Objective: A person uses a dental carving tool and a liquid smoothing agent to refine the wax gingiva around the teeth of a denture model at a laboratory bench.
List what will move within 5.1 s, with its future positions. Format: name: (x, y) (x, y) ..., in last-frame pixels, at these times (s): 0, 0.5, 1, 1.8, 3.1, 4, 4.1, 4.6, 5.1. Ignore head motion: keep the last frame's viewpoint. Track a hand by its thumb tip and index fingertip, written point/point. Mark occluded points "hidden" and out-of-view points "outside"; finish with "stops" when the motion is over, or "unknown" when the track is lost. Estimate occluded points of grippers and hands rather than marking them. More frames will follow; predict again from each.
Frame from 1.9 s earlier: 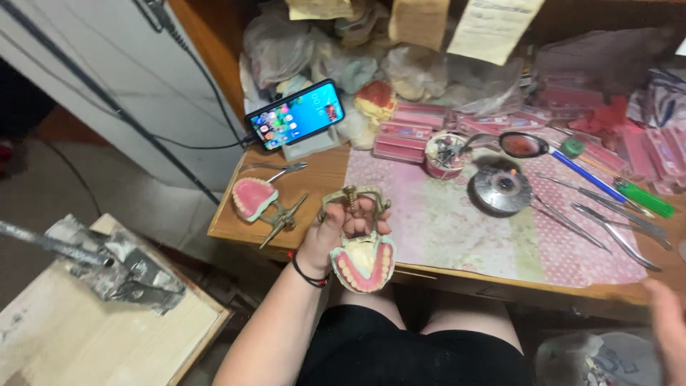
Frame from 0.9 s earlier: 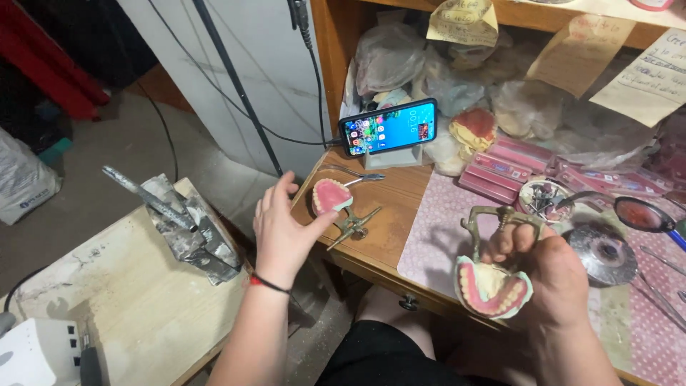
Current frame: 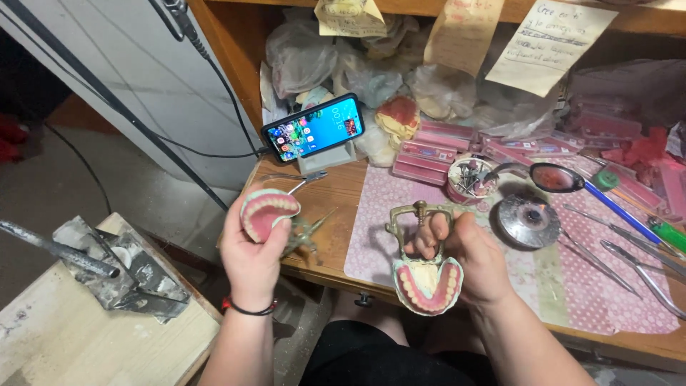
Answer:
lower denture model on brass articulator base: (428, 285) (435, 298) (433, 300) (431, 278) (373, 257) (309, 291) (353, 281) (474, 274) (465, 268)
upper denture model on brass articulator arm: (268, 213) (407, 199) (406, 201) (379, 195) (357, 229) (296, 260) (343, 252) (477, 243) (469, 238)
translucent plastic bottle with nozzle: hidden outside outside outside outside outside outside outside (516, 287)
left hand: (293, 219)/(262, 196) (438, 230)/(427, 175) (424, 224)/(420, 172) (393, 207)/(390, 160) (370, 286)/(337, 198) (319, 312)/(264, 232) (351, 305)/(322, 221) (471, 291)/(482, 219) (449, 288)/(474, 214)
right hand: (467, 214)/(438, 238) (470, 213)/(433, 242) (476, 226)/(428, 247) (465, 248)/(424, 220) (405, 288)/(423, 224) (385, 313)/(367, 299) (495, 305)/(491, 303) outside (517, 320)/(529, 260)

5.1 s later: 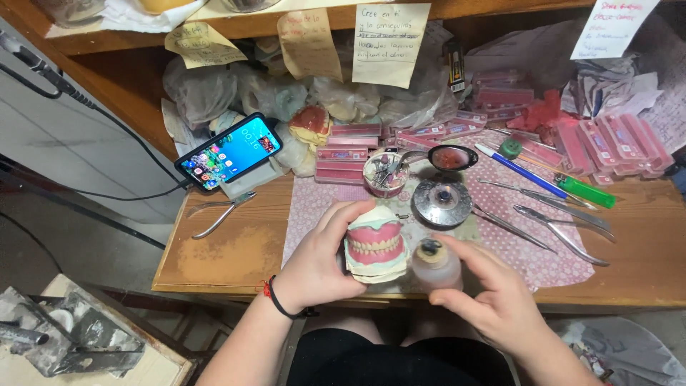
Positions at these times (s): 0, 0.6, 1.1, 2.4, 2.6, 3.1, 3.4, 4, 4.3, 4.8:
upper denture model on brass articulator arm: (374, 229) (375, 235) (372, 239) (361, 239) (361, 235) stops
translucent plastic bottle with nozzle: (435, 266) (427, 269) (438, 259) (660, 212) stops
metal wax carving tool: (525, 192) (525, 192) (525, 192) (525, 192) (525, 192) (525, 192) (525, 192) (525, 192) (527, 168) (512, 213)
left hand: (368, 281)/(374, 206) (375, 281)/(374, 211) (383, 294)/(368, 216) (371, 298)/(354, 215) (373, 294)/(355, 214) (373, 291)/(359, 212) stops
right hand: (434, 297)/(438, 238) (427, 296)/(427, 244) (437, 284)/(437, 239) (578, 209)/(569, 204) (552, 202)/(552, 195) (552, 190)/(550, 179) (550, 192)/(541, 178) (553, 193)/(553, 186) (551, 187)/(554, 171) (467, 224)/(490, 216)

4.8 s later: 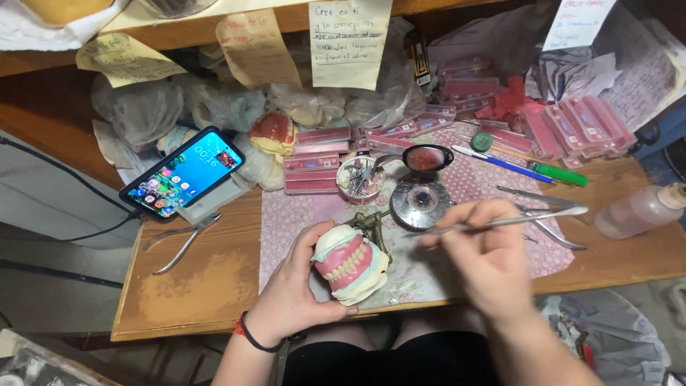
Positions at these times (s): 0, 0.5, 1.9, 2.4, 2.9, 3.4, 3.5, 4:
metal wax carving tool: (498, 222) (454, 247) (451, 245) (479, 212) (438, 213) (447, 211) (471, 215) (506, 123)
right hand: (450, 233)/(473, 222) (407, 252)/(435, 246) (404, 248)/(431, 242) (430, 225)/(449, 216) (400, 230)/(414, 222) (415, 228)/(422, 213) (429, 228)/(439, 216) (472, 139)/(472, 139)

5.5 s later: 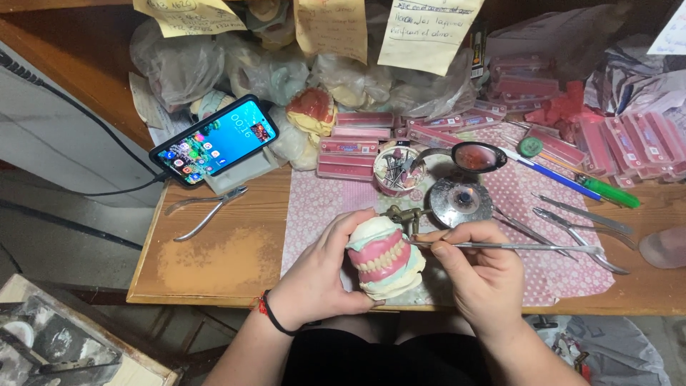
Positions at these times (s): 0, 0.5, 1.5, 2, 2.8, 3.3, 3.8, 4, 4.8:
upper denture model on brass articulator arm: (376, 241) (375, 241) (374, 241) (375, 241) (375, 240) (374, 241) (375, 242) (386, 232) (394, 229)
metal wax carving tool: (506, 247) (505, 253) (491, 286) (493, 265) (486, 305) (481, 315) (583, 229) (597, 166) (606, 156)
left hand: (375, 299)/(371, 215) (382, 298)/(371, 214) (374, 299)/(372, 214) (371, 299)/(372, 215) (369, 300)/(372, 214) (368, 301)/(371, 215) (383, 306)/(373, 213) (395, 302)/(388, 206) (406, 300)/(393, 205)
right hand: (439, 246)/(448, 243) (437, 252)/(447, 250) (428, 271)/(439, 269) (436, 260)/(447, 260) (421, 285)/(435, 281) (415, 291)/(428, 287) (511, 202)/(525, 206) (527, 154)/(544, 149) (545, 153)/(568, 150)

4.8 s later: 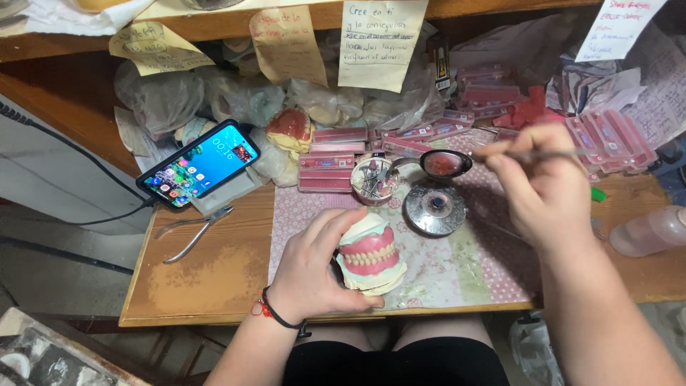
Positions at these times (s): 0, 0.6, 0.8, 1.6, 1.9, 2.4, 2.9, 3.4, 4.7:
lower denture model on brass articulator base: (373, 268) (391, 274) (389, 274) (389, 268) (391, 258) (391, 254) (392, 250) stops
upper denture model on brass articulator arm: (366, 236) (385, 243) (382, 243) (383, 238) (383, 229) (388, 227) (387, 224) (387, 222) (391, 218)
metal wax carving tool: (549, 154) (493, 270) (494, 274) (503, 281) (510, 296) (475, 301) (464, 324) (458, 320) (482, 295)
left hand: (382, 303)/(363, 214) (404, 307)/(377, 220) (402, 307)/(374, 221) (404, 299)/(376, 216) (411, 291)/(375, 216) (400, 294)/(376, 209) (407, 286)/(374, 209) (407, 282)/(375, 206) (413, 285)/(378, 204)
right hand: (497, 155)/(516, 151) (446, 264)/(459, 261) (443, 266)/(457, 266) (446, 269)/(464, 268) (454, 278)/(474, 279) (422, 278)/(440, 280) (404, 270)/(422, 275) (399, 269)/(418, 275) (419, 256)/(433, 261)

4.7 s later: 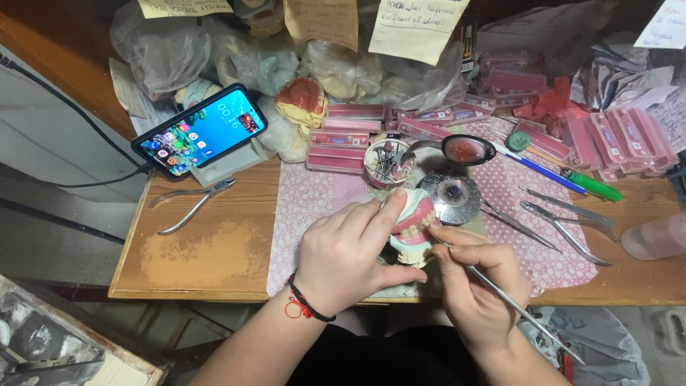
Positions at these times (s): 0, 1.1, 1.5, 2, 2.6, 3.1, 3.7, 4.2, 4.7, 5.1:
metal wax carving tool: (506, 297) (506, 298) (523, 283) (523, 307) (484, 319) (480, 309) (496, 306) (523, 276) (523, 272) (519, 272)
right hand: (439, 251)/(454, 257) (436, 249)/(449, 256) (448, 246)/(463, 251) (439, 259)/(455, 262) (417, 258)/(435, 267) (419, 260)/(434, 267) (429, 256)/(439, 262) (439, 249)/(451, 254) (438, 247)/(452, 249) (437, 245)/(450, 249)

